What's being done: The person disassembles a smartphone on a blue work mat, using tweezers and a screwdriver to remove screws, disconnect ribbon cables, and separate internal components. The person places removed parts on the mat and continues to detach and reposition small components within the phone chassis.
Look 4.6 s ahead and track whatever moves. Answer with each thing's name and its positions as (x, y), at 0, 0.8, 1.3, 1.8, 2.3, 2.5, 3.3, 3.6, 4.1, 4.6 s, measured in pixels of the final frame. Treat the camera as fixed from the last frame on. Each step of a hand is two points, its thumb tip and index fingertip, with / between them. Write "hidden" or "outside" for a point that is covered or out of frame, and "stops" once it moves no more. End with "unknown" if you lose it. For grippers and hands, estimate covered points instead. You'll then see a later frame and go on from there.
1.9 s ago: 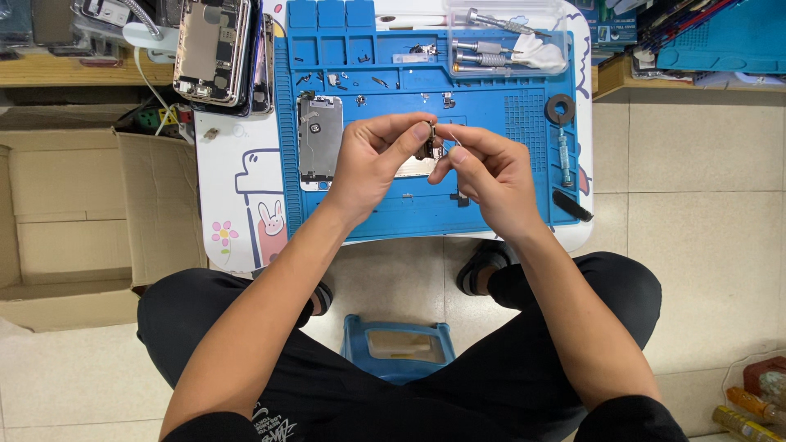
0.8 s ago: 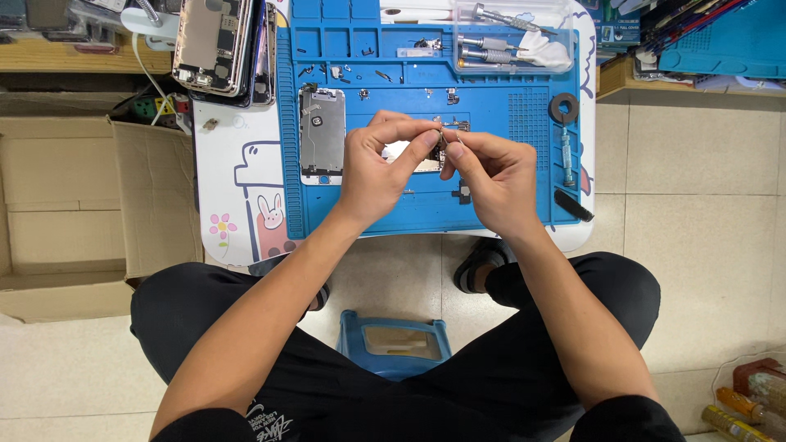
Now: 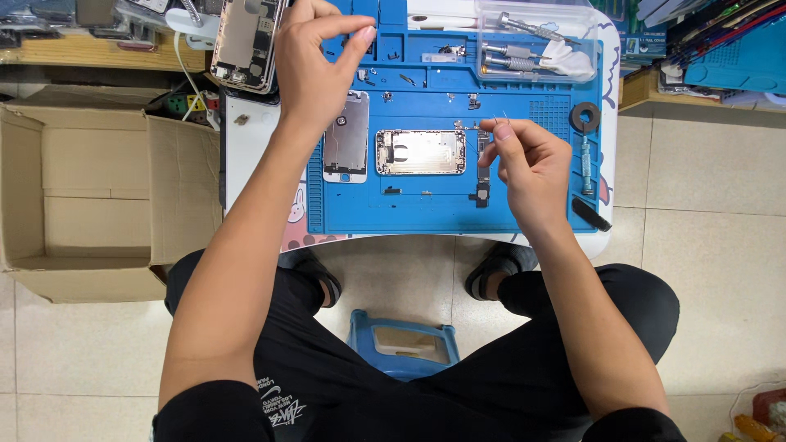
gold phone chassis: (420, 152) (420, 152) (420, 152) (420, 152) (429, 150) (431, 150) (427, 143) (423, 117) (352, 51) (357, 52)
curved metal tweezers: (510, 129) (508, 133) (509, 135) (508, 129) (524, 143) (511, 146) (503, 143) (503, 139) (467, 139) (493, 138)
narrow phone logic board: (483, 149) (483, 149) (483, 149) (483, 149) (483, 149) (483, 149) (450, 121) (453, 139) (450, 127) (473, 135)
left hand: (368, 27)/(372, 19) (345, 72)/(352, 65) (371, 48)/(364, 47) (426, 176)/(430, 143) (428, 176)/(437, 131) (427, 178)/(438, 129) (423, 173)/(433, 119) (430, 157)/(432, 100) (392, 70)/(366, 47) (400, 67)/(378, 43)
right hand: (498, 126)/(481, 128) (498, 133)/(481, 137) (499, 136)/(503, 117) (496, 123)/(497, 109) (500, 134)/(495, 127) (490, 144)/(484, 138) (486, 141)/(481, 131) (489, 137)/(483, 136) (446, 144)/(468, 142) (475, 149)/(488, 157)

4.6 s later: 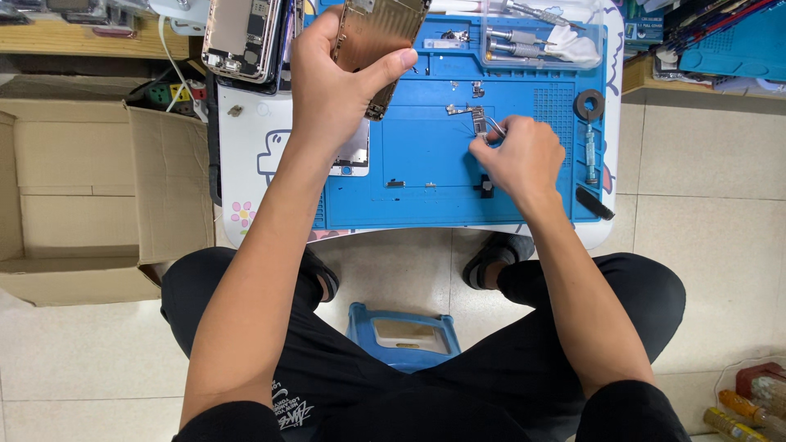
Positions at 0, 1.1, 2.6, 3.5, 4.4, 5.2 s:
gold phone chassis: (379, 39) (404, 56) (417, 64) (416, 62) (421, 63) (422, 67)
curved metal tweezers: (497, 128) (535, 118) (528, 133) stops
left hand: (412, 55)/(387, 28) (431, 68)/(408, 40) (439, 77)/(416, 49) (440, 75)/(416, 39) (444, 75)/(421, 43) (445, 80)/(423, 45)
right hand: (480, 139)/(492, 147) (512, 120)/(517, 133) (499, 148)/(510, 145) (502, 147)/(511, 147) (494, 140)/(514, 147) (501, 136)/(510, 143)

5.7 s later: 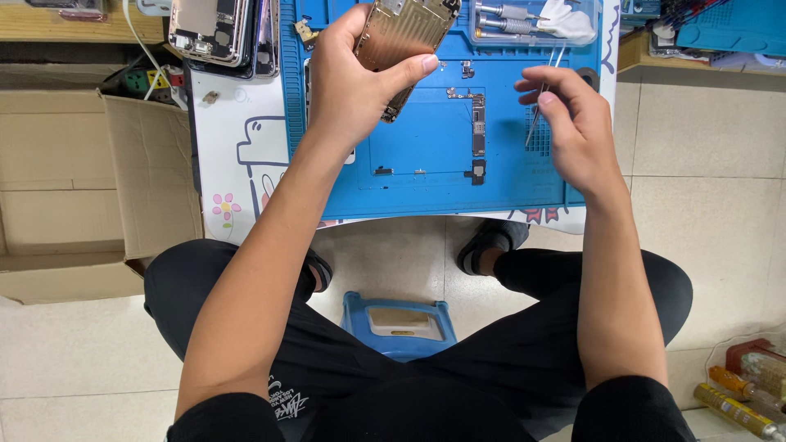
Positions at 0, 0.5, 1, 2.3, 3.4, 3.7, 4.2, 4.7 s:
gold phone chassis: (403, 43) (436, 102) (446, 124) (429, 109) (437, 120) (448, 142) (436, 149) (429, 151)
curved metal tweezers: (543, 98) (592, 105) (549, 116) (529, 124) (572, 104) (560, 84) (502, 95) (486, 105)
left hand: (432, 59)/(408, 23) (466, 96)/(451, 87) (452, 77)/(433, 114) (432, 58)/(435, 89) (440, 71)/(445, 77) (451, 99)/(454, 75) (436, 112)/(446, 77) (427, 115)/(438, 86)
right hand: (547, 96)/(523, 74) (573, 89)/(549, 90) (525, 118)/(518, 125) (508, 125)/(505, 125) (550, 99)/(543, 99) (572, 115)/(554, 60) (495, 87)/(475, 82) (475, 91)/(462, 86)

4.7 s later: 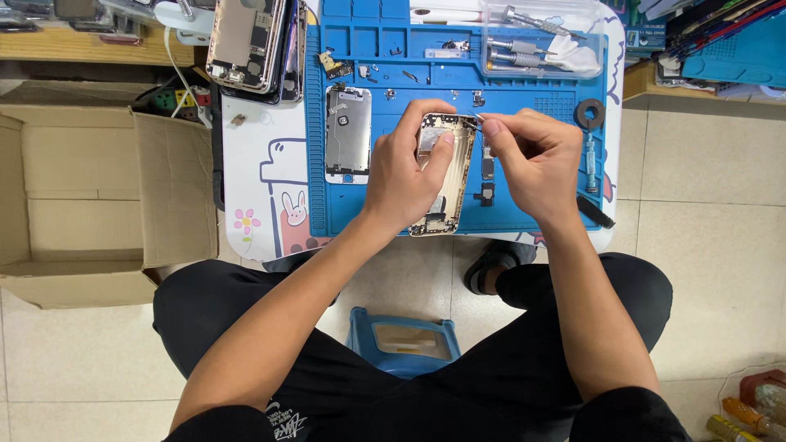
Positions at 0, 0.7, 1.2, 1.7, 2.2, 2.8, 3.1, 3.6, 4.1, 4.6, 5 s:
curved metal tweezers: (499, 133) (511, 137) (509, 140) (514, 143) (513, 144) (513, 150) (512, 151) (511, 153) (511, 154) (512, 149) (515, 147)
left hand: (444, 141)/(454, 115) (451, 141)/(460, 117) (459, 142)/(464, 122) (466, 144)/(471, 128) (466, 141)/(472, 125) (465, 153)/(477, 136) (468, 155)/(479, 134) (465, 158)/(474, 139) (466, 160)/(474, 140) (462, 150)/(475, 132) (462, 150)/(473, 132)
right hand: (489, 119)/(477, 115) (492, 122)/(481, 118) (490, 128)/(480, 120) (495, 128)/(480, 124) (494, 131)/(480, 129) (497, 139)/(482, 143) (495, 140)/(480, 145) (493, 144)/(480, 155) (493, 144)/(481, 158) (494, 135)/(479, 144) (493, 132)/(479, 130)

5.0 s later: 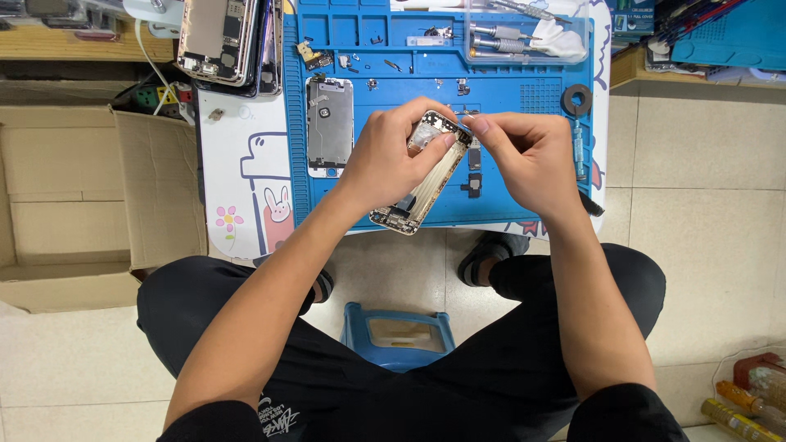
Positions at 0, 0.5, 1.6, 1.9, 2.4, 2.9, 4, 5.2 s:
curved metal tweezers: (497, 135) (497, 139) (494, 138) (496, 120) (502, 132) (502, 132) (493, 124) (473, 128)
left hand: (444, 140)/(455, 121) (443, 142)/(455, 123) (442, 141)/(452, 122) (436, 128)/(444, 108) (432, 126)/(438, 98) (442, 125)/(437, 75) (436, 98)/(451, 111) (443, 103)/(460, 126)
right hand: (474, 120)/(461, 119) (470, 122)/(456, 119) (469, 124)/(456, 118) (487, 108)/(484, 82) (470, 117)/(464, 110) (471, 121)/(468, 119) (486, 116)/(472, 107) (463, 124)/(450, 104)

